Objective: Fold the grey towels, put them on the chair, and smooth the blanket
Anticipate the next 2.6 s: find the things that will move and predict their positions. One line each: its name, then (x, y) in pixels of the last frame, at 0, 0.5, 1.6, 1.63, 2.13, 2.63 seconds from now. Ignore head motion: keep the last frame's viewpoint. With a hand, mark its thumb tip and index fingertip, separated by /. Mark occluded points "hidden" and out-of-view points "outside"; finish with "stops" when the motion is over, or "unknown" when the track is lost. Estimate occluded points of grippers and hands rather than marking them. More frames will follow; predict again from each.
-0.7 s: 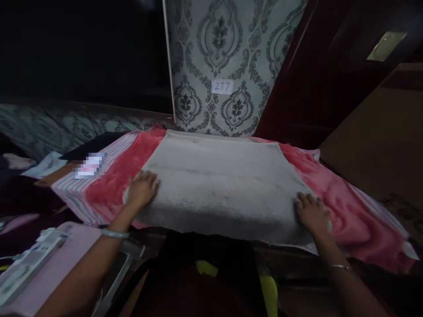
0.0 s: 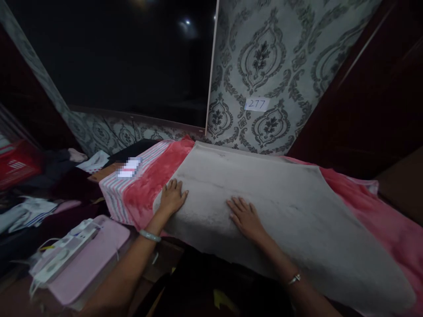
grey towel: (259, 207) (259, 207) (259, 207) (259, 207) (259, 207) (251, 200)
left hand: (186, 191)/(181, 183) (184, 192)/(181, 183) (199, 171)/(196, 164) (199, 171)/(196, 164) (199, 174)/(195, 168) unknown
right hand: (230, 215)/(225, 202) (220, 182)/(220, 173) (333, 210)/(338, 204) (340, 214)/(345, 209) (329, 238)/(328, 225) (392, 282)/(405, 277)

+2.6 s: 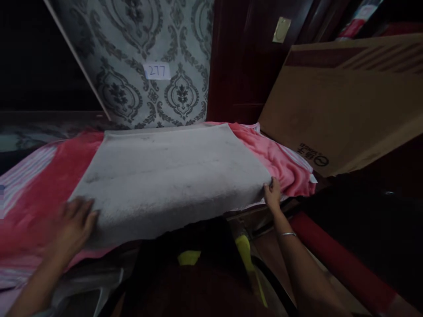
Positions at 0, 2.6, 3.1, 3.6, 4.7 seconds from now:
grey towel: (172, 176) (188, 186) (184, 178) (177, 178) (169, 174)

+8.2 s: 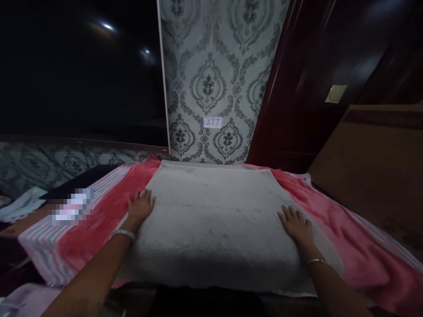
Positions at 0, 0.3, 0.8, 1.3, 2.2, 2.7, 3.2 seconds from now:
left hand: (159, 201)/(155, 194) (197, 201)/(200, 193) (204, 181)/(206, 177) (198, 173)/(194, 169) (172, 172)/(169, 168) (178, 171)/(173, 170) (154, 197)/(151, 190)
right hand: (282, 214)/(284, 207) (237, 203)/(233, 195) (225, 181)/(223, 176) (230, 175)/(231, 172) (255, 178)/(255, 175) (246, 184)/(247, 179) (285, 201)/(288, 196)

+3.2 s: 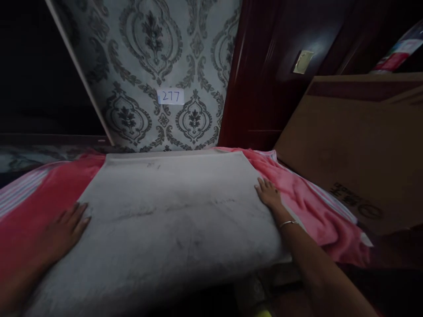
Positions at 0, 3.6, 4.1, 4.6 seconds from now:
grey towel: (177, 216) (185, 212) stops
left hand: (91, 216)/(88, 205) (50, 228)/(51, 228) (145, 221)/(149, 214) (140, 218)/(144, 218)

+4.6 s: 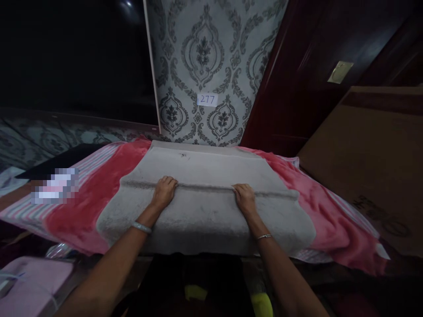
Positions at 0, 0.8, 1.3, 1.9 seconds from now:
left hand: (176, 184)/(177, 186) (164, 184)/(166, 184) (147, 185)/(150, 184) (125, 201)/(134, 192)
right hand: (234, 189)/(230, 188) (245, 192)/(239, 189) (267, 198)/(259, 193) (283, 215)/(276, 205)

